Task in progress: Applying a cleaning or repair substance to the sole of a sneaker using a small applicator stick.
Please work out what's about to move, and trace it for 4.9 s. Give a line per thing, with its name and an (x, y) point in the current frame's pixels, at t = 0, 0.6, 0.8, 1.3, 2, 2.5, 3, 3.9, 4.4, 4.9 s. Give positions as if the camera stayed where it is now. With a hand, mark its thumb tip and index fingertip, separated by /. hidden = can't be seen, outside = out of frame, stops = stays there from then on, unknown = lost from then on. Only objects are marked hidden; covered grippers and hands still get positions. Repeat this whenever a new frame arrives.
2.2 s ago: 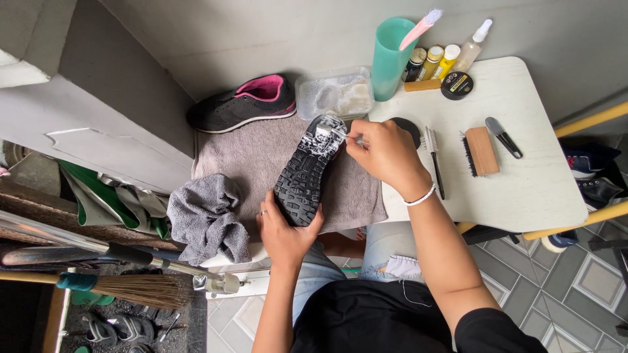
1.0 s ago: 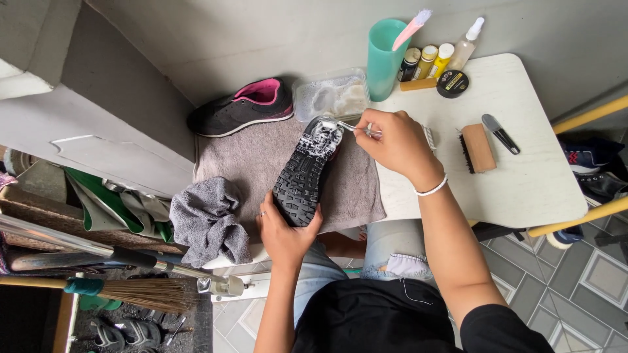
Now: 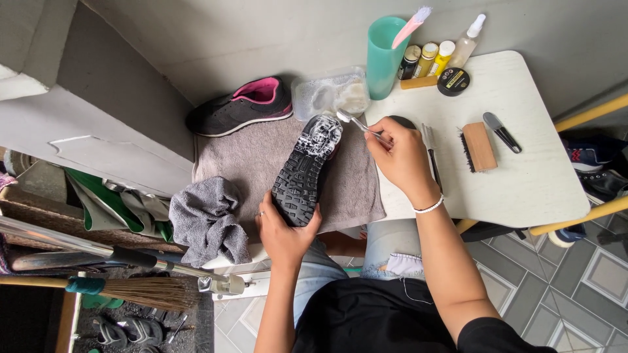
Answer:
small white toothbrush: (361, 126) (353, 120) (348, 117) (339, 115) (338, 126) (333, 145) (328, 155) (357, 120) (360, 134) (345, 123)
left hand: (317, 209)/(271, 190) (315, 207)/(267, 190) (313, 209)/(269, 191) (302, 210)/(271, 191) (302, 208)/(270, 190) (302, 207)/(266, 192) (306, 206)/(267, 192) (307, 207)/(260, 193) (311, 207)/(263, 192) (313, 207)/(264, 190)
right hand: (371, 136)/(370, 135) (362, 131)/(360, 130) (358, 128)/(355, 127) (354, 124)/(349, 124) (350, 140)/(347, 139) (343, 161)/(340, 161) (339, 172)/(336, 171) (368, 132)/(364, 127) (371, 148)/(369, 143) (357, 137)/(354, 137)

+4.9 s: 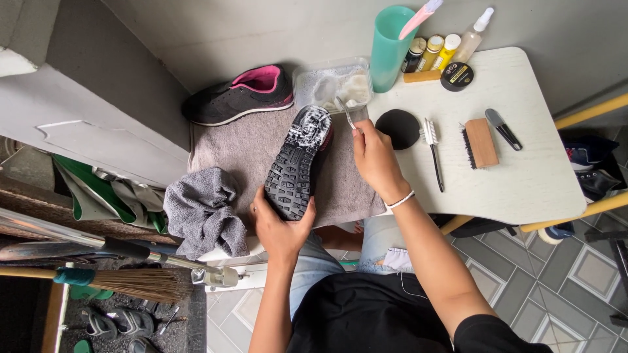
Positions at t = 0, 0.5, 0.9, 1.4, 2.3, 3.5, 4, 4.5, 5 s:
small white toothbrush: (347, 116) (361, 123) (347, 146) (344, 143) (339, 144) (334, 124) (328, 127) stops
right hand: (359, 130)/(356, 130) (373, 141)/(370, 136) (364, 156)/(355, 151) (361, 150)/(355, 150) (355, 153)/(349, 152) (338, 129)/(336, 131) (337, 131)/(333, 135) (342, 132)/(336, 131) (345, 136)/(338, 133)

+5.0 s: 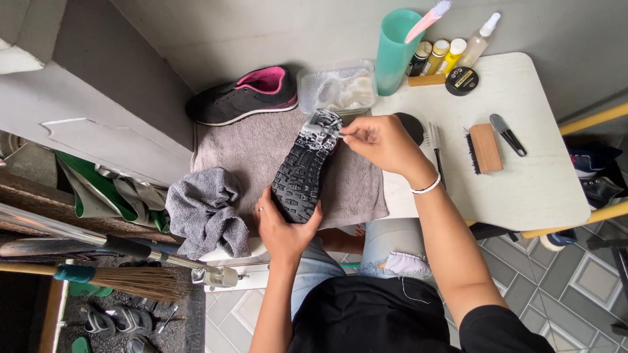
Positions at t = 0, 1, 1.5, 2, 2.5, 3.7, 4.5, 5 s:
small white toothbrush: (331, 132) (365, 140) (356, 155) (361, 156) stops
right hand: (350, 138)/(343, 136) (374, 154)/(370, 145) (367, 169)/(364, 162) (370, 169)/(367, 162) (374, 169)/(370, 161) (372, 167)/(368, 160) (376, 172)/(372, 164) (371, 170)/(368, 165)

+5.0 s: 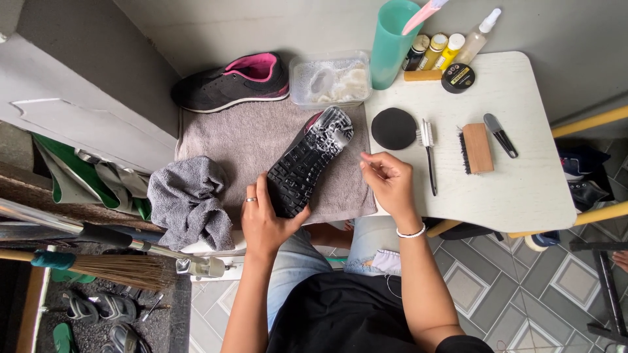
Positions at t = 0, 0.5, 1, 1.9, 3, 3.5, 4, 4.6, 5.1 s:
small white toothbrush: (354, 149) (350, 143) (341, 144) (349, 126) (341, 142) (353, 143) (358, 141) (360, 147) (365, 143)
right hand: (362, 165)/(359, 160) (361, 155)/(357, 149) (352, 156)/(349, 149) (361, 141)/(357, 133) (354, 154)/(352, 146) (364, 156)/(360, 148) (370, 155)/(366, 147) (369, 159)/(366, 151) (375, 159)/(372, 150)

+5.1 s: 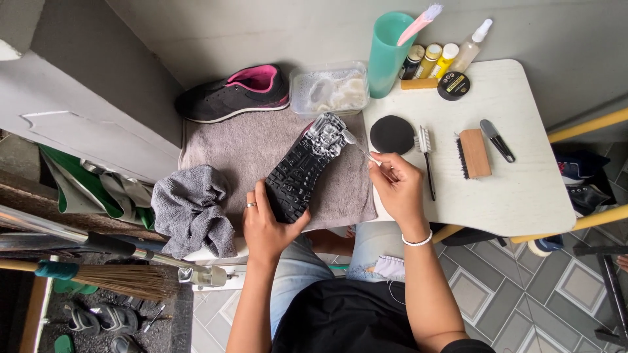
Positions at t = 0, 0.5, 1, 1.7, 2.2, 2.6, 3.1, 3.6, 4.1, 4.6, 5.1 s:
small white toothbrush: (363, 150) (365, 143) (346, 143) (346, 132) (349, 146) (351, 138) (349, 132) (341, 132) (337, 125) (346, 121) (323, 139)
left hand: (306, 209)/(263, 180) (305, 207)/(262, 178) (300, 201)/(253, 175) (302, 201)/(253, 172) (303, 202)/(254, 174) stops
right hand: (374, 165)/(370, 157) (373, 159)/(371, 152) (356, 160)/(354, 154) (358, 146)/(354, 141) (357, 152)/(353, 152) (362, 148)/(360, 148) (362, 144)/(358, 139) (351, 142)/(349, 138) (347, 135)/(345, 133) (359, 135)/(353, 132) (337, 150)/(336, 152)

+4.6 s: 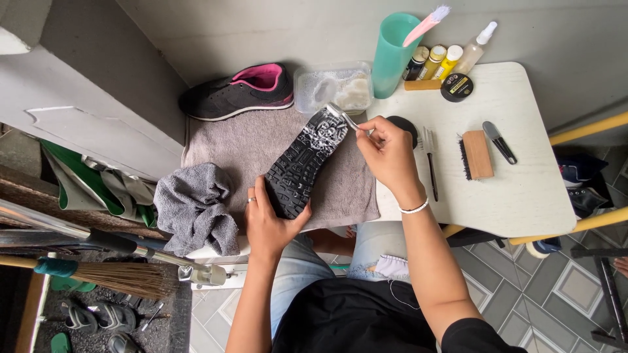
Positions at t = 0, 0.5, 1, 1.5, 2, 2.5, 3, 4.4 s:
small white toothbrush: (350, 121) (328, 139) (327, 139) (330, 133) (350, 118) (331, 135) (348, 125) (350, 136)
right hand: (363, 135)/(357, 132) (342, 150)/(340, 151) (342, 149)/(339, 148) (346, 144)/(343, 144) (362, 130)/(358, 129) (342, 149)/(339, 147) (356, 140)/(353, 139) (359, 146)/(359, 148)

